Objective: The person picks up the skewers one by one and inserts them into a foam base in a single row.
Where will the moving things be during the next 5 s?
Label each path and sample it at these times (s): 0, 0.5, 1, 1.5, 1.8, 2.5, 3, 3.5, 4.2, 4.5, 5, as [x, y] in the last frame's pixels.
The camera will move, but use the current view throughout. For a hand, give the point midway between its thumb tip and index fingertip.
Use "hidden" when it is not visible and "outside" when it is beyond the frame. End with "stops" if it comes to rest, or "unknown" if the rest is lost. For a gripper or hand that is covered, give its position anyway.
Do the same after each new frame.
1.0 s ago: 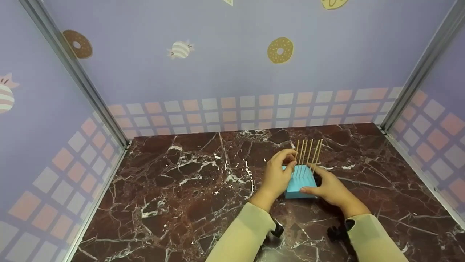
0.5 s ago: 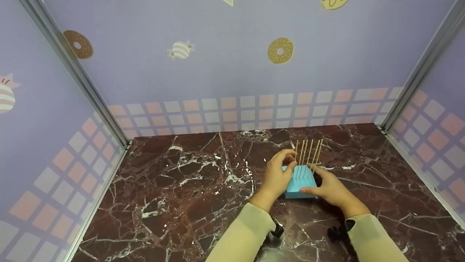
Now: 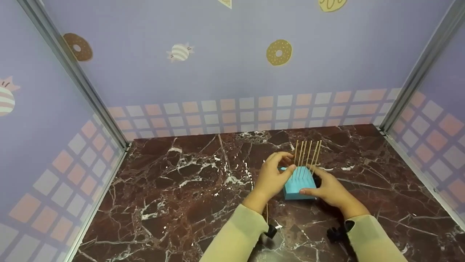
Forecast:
thin wooden skewer: [267, 209] [267, 209] [267, 209] [267, 209] [267, 208] [266, 203] [266, 198] [264, 188] [262, 171] stops
left hand: [292, 158] [276, 164] [272, 186] [269, 195] [267, 197] [265, 198] [264, 191] [267, 178] [268, 161] [268, 159] [269, 156]

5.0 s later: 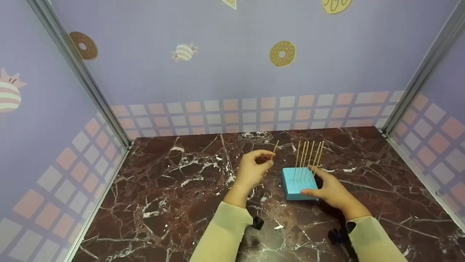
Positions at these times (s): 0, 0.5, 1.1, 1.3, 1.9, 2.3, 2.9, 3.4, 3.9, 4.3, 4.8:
thin wooden skewer: [265, 168] [267, 166] [277, 158] [279, 156] [282, 155] [284, 155] [291, 157] [292, 157] [294, 159] stops
left hand: [271, 156] [272, 154] [279, 147] [282, 146] [284, 145] [285, 147] [291, 150] [292, 152] [293, 154] stops

